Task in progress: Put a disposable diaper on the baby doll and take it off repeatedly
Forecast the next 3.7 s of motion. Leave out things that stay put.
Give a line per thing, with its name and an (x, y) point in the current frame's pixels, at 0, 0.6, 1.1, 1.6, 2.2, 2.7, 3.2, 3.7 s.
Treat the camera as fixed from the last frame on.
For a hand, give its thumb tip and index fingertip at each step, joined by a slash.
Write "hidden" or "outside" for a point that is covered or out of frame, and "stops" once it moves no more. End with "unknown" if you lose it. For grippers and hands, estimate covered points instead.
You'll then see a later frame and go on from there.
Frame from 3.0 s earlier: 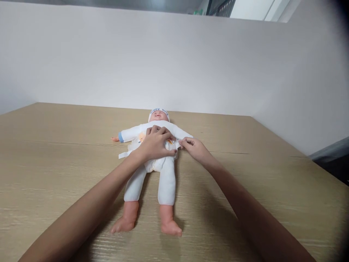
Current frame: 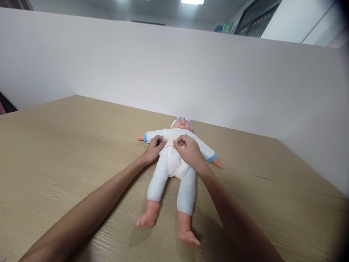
left hand: (168, 139)/(165, 141) (172, 168)/(168, 170) (175, 173)/(165, 174) (173, 176)/(165, 175) (174, 174)/(166, 168) (174, 172)/(168, 172) (172, 171)/(170, 168) (170, 167)/(165, 168)
right hand: (176, 141)/(179, 145) (176, 181)/(174, 183) (177, 179)/(180, 182) (177, 182)/(180, 180) (180, 176)/(186, 178) (180, 176)/(185, 178) (178, 176)/(182, 178) (180, 174)/(181, 174)

